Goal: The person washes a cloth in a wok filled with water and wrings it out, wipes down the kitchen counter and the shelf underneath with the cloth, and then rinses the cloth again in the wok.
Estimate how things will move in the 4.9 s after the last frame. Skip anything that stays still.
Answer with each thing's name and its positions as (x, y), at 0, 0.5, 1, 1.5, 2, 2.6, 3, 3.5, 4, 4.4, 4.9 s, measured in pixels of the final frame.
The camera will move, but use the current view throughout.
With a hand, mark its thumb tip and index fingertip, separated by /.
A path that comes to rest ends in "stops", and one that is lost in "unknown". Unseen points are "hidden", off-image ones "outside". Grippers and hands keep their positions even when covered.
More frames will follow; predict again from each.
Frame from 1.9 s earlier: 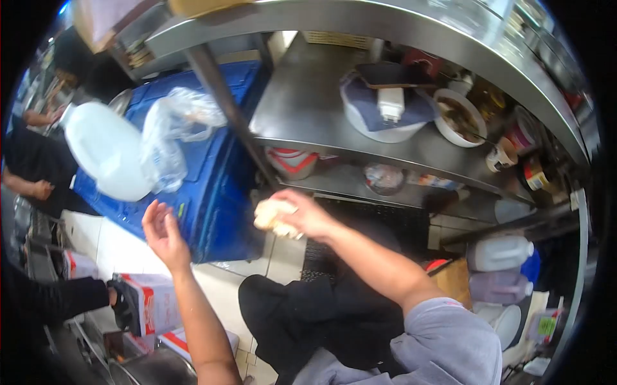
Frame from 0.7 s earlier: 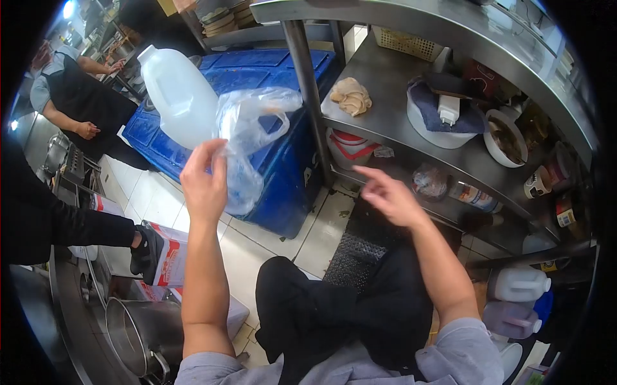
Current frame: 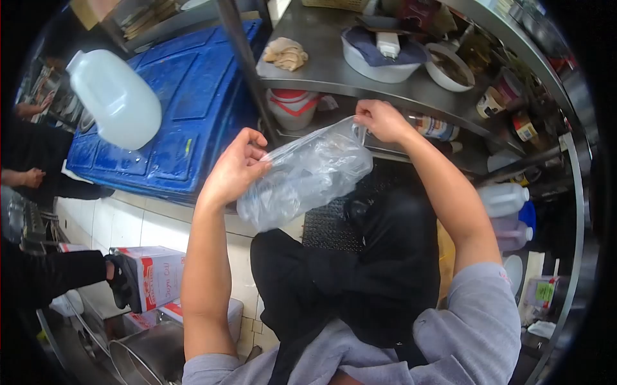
clear plastic bag: (305, 175) (324, 182) (314, 175) (323, 179) (318, 180) (305, 195) (313, 186) (304, 195) (320, 190) (317, 192) (305, 187)
small steel bowl: (382, 119) (382, 119) (377, 127) (361, 179) (328, 187) (329, 186) (334, 190) (342, 179) (377, 114) stops
left hand: (267, 165)/(262, 146) (290, 188)/(301, 179) (308, 187)/(295, 159) (314, 180)/(317, 153) (305, 194)/(307, 170) (296, 195)/(286, 180) (295, 187)/(285, 185) (297, 198)/(284, 185) (292, 207)/(286, 210) (291, 206)/(281, 201) (279, 189)/(269, 182)
right hand: (355, 121)/(361, 117) (380, 147)/(376, 136) (386, 153)/(389, 146) (388, 189)/(384, 182) (335, 179)/(340, 182) (334, 168)/(340, 177) (342, 172)/(349, 178) (368, 186)/(367, 176) (367, 159)/(364, 143) (341, 178)/(340, 166) (325, 165)/(328, 156)

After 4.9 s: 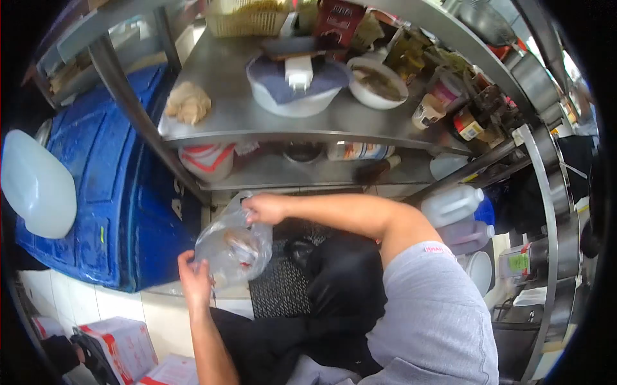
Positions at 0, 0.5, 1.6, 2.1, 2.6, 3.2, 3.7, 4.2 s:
clear plastic bag: (234, 247) (226, 238) (234, 247) (205, 284) (123, 330) hidden hidden hidden
left hand: (205, 260)/(193, 253) (212, 255)/(188, 226) (215, 228)/(217, 225) (198, 266)/(174, 234) (117, 326)/(94, 297) unknown
right hand: (247, 224)/(249, 212) (230, 223)/(233, 214) (230, 253)/(208, 216) (222, 277)/(193, 268) (127, 323)/(93, 319) (84, 279)/(70, 273) stops

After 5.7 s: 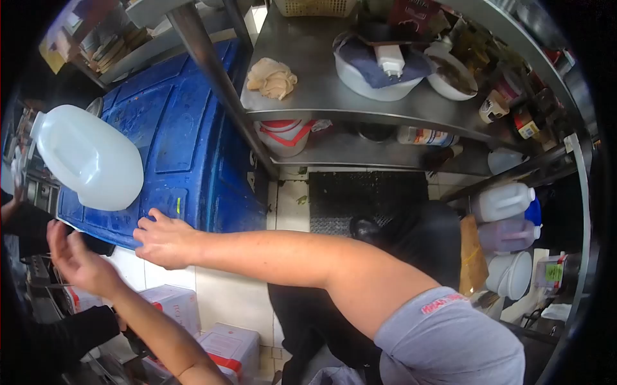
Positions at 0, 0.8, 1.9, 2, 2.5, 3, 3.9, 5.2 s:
beige cleaning cloth: (271, 79) (257, 51) (253, 51) (249, 66) (266, 94) (255, 36) (244, 93) hidden
left hand: (69, 235)/(58, 227) (167, 217)/(159, 206) (168, 212)/(157, 198) (169, 212)/(159, 198) (170, 214)/(157, 201) (167, 213)/(156, 200) (162, 219)/(148, 203) unknown
right hand: (158, 254)/(155, 253) (261, 55)/(259, 54) (257, 53)/(251, 51) (260, 69)/(246, 65) (274, 86)/(263, 87) (252, 33)/(254, 28) (244, 102)/(240, 98) unknown

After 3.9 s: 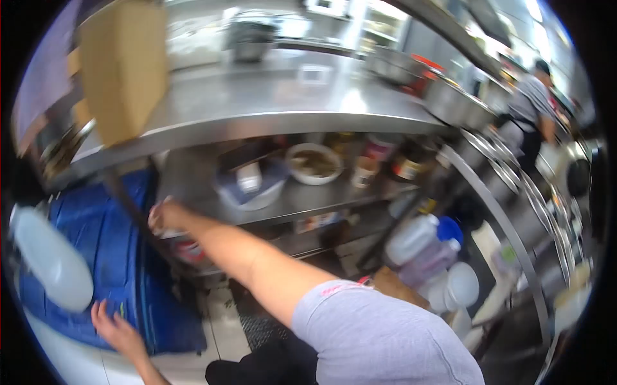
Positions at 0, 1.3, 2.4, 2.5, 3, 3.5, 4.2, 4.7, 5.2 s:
beige cleaning cloth: (157, 219) (476, 149) hidden hidden hidden hidden hidden hidden hidden
left hand: (113, 316)/(102, 304) outside unknown
right hand: (158, 227)/(155, 224) (472, 125)/(463, 139) unknown

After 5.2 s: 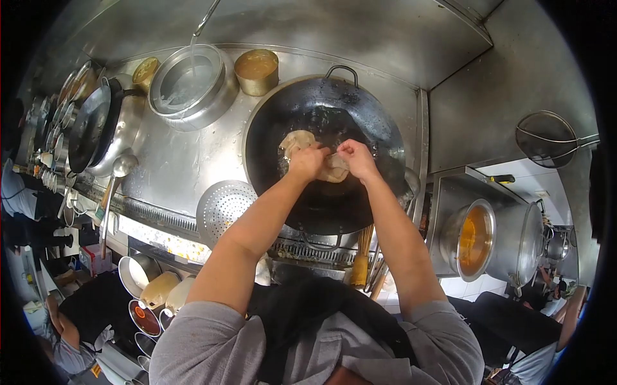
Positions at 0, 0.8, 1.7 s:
beige cleaning cloth: (314, 157) (351, 133) (327, 158)
left hand: (322, 161)/(326, 154) (366, 79)/(365, 78) (292, 150)/(285, 139)
right hand: (339, 155)/(339, 152) (328, 166)/(329, 154) (373, 132)/(375, 140)

